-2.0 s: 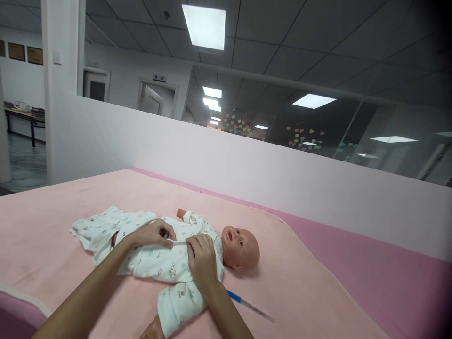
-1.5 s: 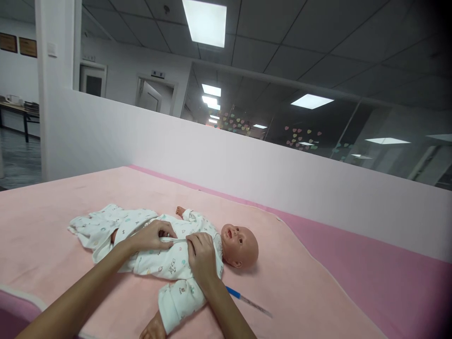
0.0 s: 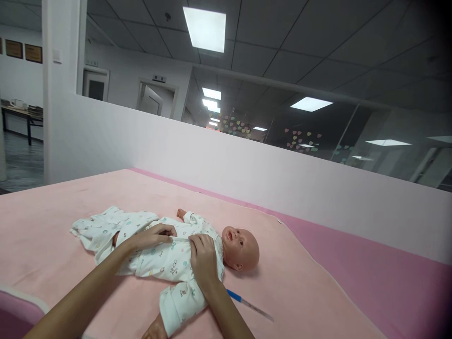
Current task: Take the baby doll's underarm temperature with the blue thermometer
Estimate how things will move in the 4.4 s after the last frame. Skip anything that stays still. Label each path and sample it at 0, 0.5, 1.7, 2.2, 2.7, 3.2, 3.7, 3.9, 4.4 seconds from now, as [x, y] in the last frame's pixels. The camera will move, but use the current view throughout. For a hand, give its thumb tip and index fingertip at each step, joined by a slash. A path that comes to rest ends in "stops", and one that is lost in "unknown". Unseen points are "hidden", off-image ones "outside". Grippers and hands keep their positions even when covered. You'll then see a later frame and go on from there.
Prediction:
blue-tipped thermometer: [249, 305] [249, 305] [229, 223] [277, 237] [259, 306] [257, 311] stops
left hand: [174, 239]/[174, 242] [174, 239]/[175, 243] [184, 216]/[186, 224] [190, 218]/[192, 226] [209, 242]/[212, 244] [209, 245]/[212, 242] [205, 240]/[210, 239] [208, 241]/[212, 241] [206, 241]/[208, 242]
right hand: [195, 240]/[188, 241] [247, 267]/[243, 264] [252, 217]/[247, 229] [286, 238]/[275, 246] [265, 300]/[261, 307] [215, 241]/[208, 230] [215, 245]/[209, 234] stops

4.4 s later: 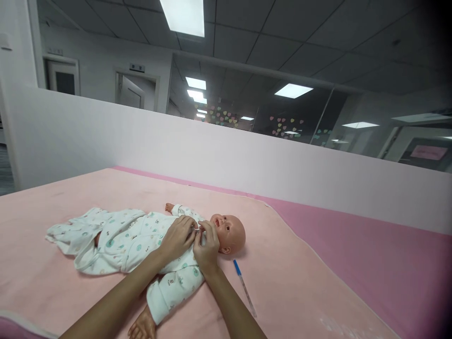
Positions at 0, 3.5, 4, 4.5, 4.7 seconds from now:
right hand: [203, 231]/[197, 224] [199, 232]/[191, 228] [199, 233]/[191, 228] [182, 232]/[179, 230] [184, 232]/[181, 230]

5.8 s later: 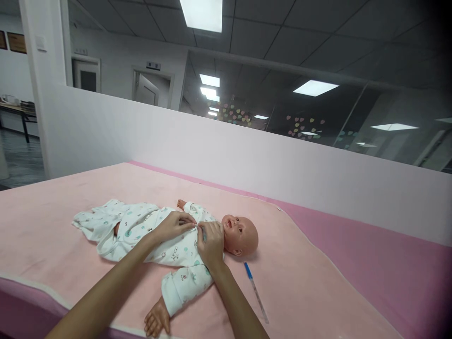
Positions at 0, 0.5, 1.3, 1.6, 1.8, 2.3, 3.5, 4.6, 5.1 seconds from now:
blue-tipped thermometer: [256, 291] [256, 291] [256, 291] [256, 291] [256, 291] [256, 291] [252, 269] hidden hidden
left hand: [196, 226]/[198, 226] [194, 227]/[196, 225] [181, 229]/[177, 229] [179, 235]/[180, 233] [178, 234]/[178, 231] [176, 224]/[175, 225] [199, 207]/[201, 210] [194, 208]/[199, 210] [196, 219]/[197, 212]
right hand: [201, 227]/[198, 229] [202, 228]/[198, 230] [204, 227]/[199, 229] [203, 227]/[199, 229] [204, 227]/[200, 229] [204, 229]/[200, 231] [256, 280]/[254, 274] [206, 222]/[201, 224] [208, 227]/[203, 227]

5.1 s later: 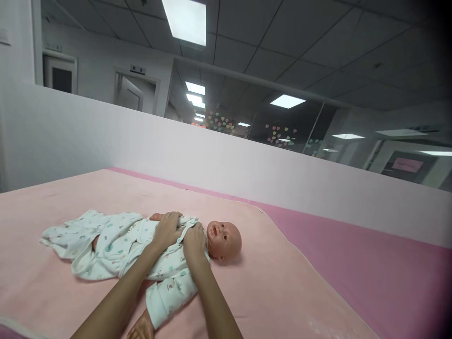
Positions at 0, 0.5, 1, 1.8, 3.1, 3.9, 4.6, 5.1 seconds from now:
left hand: [183, 224]/[183, 218] [188, 232]/[185, 217] [187, 228]/[185, 217] [186, 227]/[186, 216] [191, 235]/[185, 216] stops
right hand: [194, 231]/[190, 232] [228, 213]/[223, 214] [226, 224]/[221, 223] [230, 227]/[222, 226] [233, 227]/[225, 226] [230, 228]/[226, 219] [229, 230]/[224, 224] [228, 230]/[224, 224]

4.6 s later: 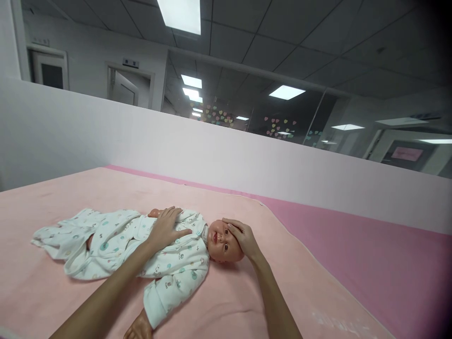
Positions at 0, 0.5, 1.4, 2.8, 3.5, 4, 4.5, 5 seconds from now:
blue-tipped thermometer: hidden hidden hidden hidden [220, 230] [204, 232] [198, 226] [198, 226]
left hand: [190, 230]/[183, 211] [190, 230]/[183, 212] [187, 228]/[187, 211] [187, 224]/[188, 225] [191, 237]/[192, 241] [190, 234]/[187, 235] [184, 226]/[185, 223] [185, 226]/[186, 223]
right hand: [229, 224]/[223, 219] [228, 224]/[224, 218] [232, 223]/[227, 214] [193, 237]/[190, 230] [241, 226]/[241, 220] [227, 232]/[224, 225] [219, 235]/[217, 227] [220, 235]/[218, 228]

